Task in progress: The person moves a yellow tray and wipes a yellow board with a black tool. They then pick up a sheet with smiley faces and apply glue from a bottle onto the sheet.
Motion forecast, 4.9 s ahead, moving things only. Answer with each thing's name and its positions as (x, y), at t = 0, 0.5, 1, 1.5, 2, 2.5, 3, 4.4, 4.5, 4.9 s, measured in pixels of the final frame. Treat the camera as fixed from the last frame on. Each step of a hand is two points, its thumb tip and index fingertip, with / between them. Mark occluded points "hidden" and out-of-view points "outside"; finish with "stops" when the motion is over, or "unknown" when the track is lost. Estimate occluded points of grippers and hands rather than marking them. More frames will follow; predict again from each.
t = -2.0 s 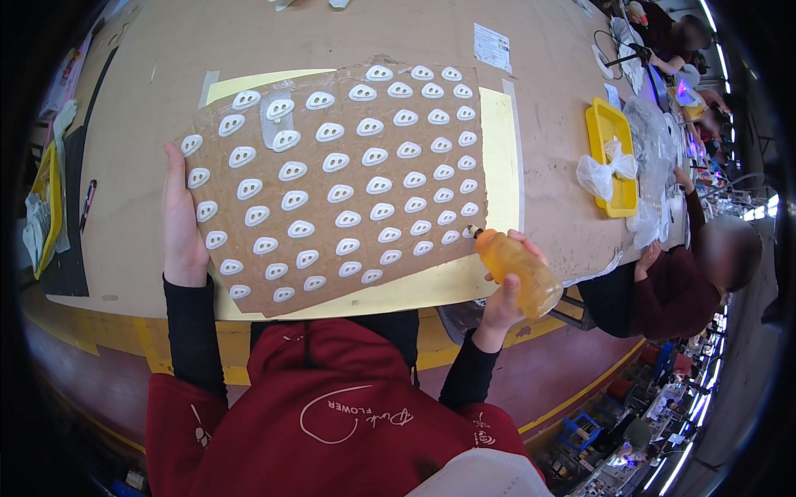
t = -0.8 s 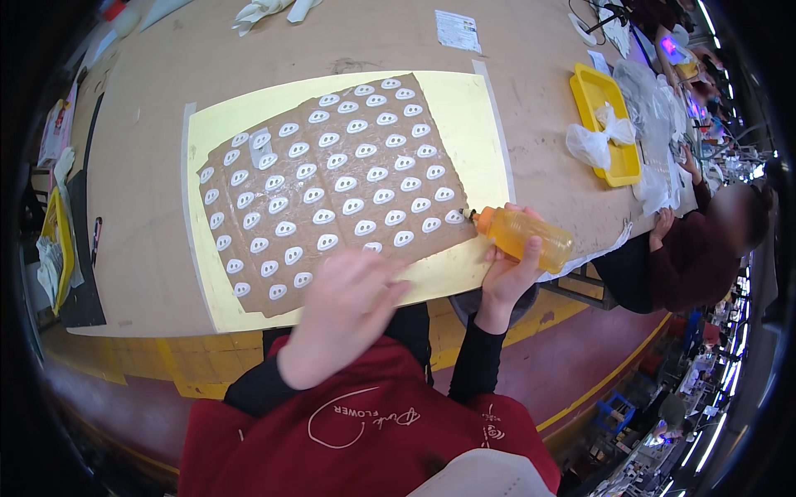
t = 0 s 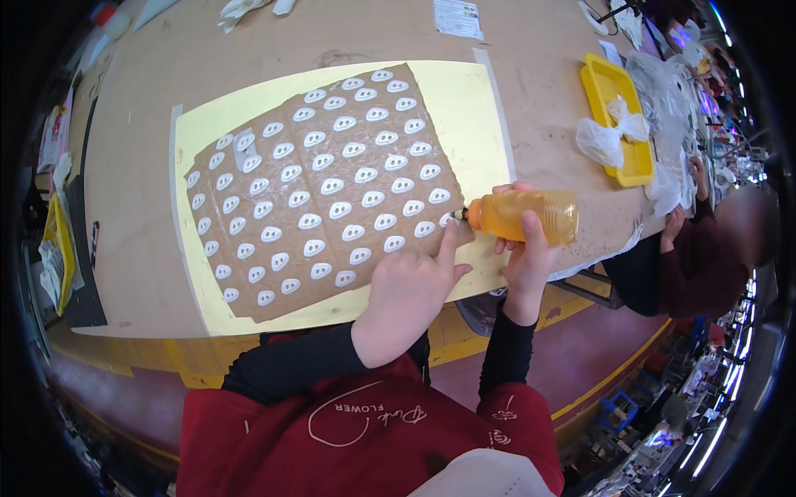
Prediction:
orange squeeze bottle of glue: (522, 215) (519, 205) (521, 214) (524, 232) (517, 245) (542, 250) (608, 275) (501, 164) (500, 164) (493, 163)
left hand: (461, 271)/(451, 227) (465, 276)/(451, 227) (467, 275)/(451, 228) (459, 267)/(451, 227) (445, 250)/(448, 225) (436, 230)/(439, 221) (477, 328)/(467, 320) (492, 287)/(463, 227) stops
right hand: (523, 209)/(521, 185) (503, 201)/(511, 178) (500, 213)/(513, 187) (499, 232)/(519, 201) (487, 245)/(512, 210) (560, 255)/(536, 221) (622, 308)/(622, 247) (489, 148)/(496, 148) (490, 147)/(496, 149) (482, 148)/(489, 150)

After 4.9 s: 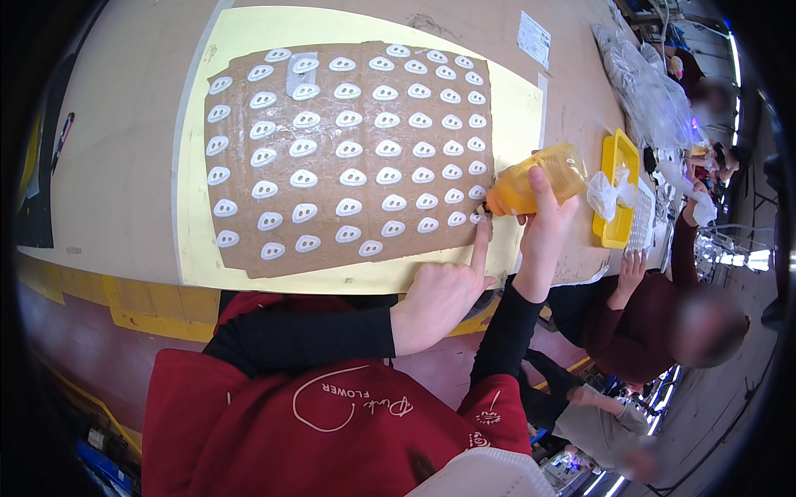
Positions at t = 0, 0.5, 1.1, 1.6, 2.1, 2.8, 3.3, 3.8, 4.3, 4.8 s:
orange squeeze bottle of glue: (536, 180) (542, 183) (578, 199) (569, 253) (467, 285) (437, 299) (431, 282) (414, 295) (423, 312) (397, 357)
left hand: (488, 285)/(480, 225) (489, 285)/(480, 225) (485, 283)/(480, 223) (484, 304)/(486, 242) (473, 262)/(490, 206) (452, 311)/(477, 270) (443, 289)/(457, 258) (444, 296)/(437, 267) (435, 317)/(437, 281) (422, 363)/(436, 313)
right hand: (535, 166)/(533, 168) (543, 169)/(539, 160) (610, 195)/(574, 172) (594, 282)/(583, 232) (465, 274)/(503, 271) (455, 291)/(485, 279) (450, 275)/(470, 262) (441, 275)/(458, 268) (443, 298)/(445, 284) (441, 333)/(438, 320)

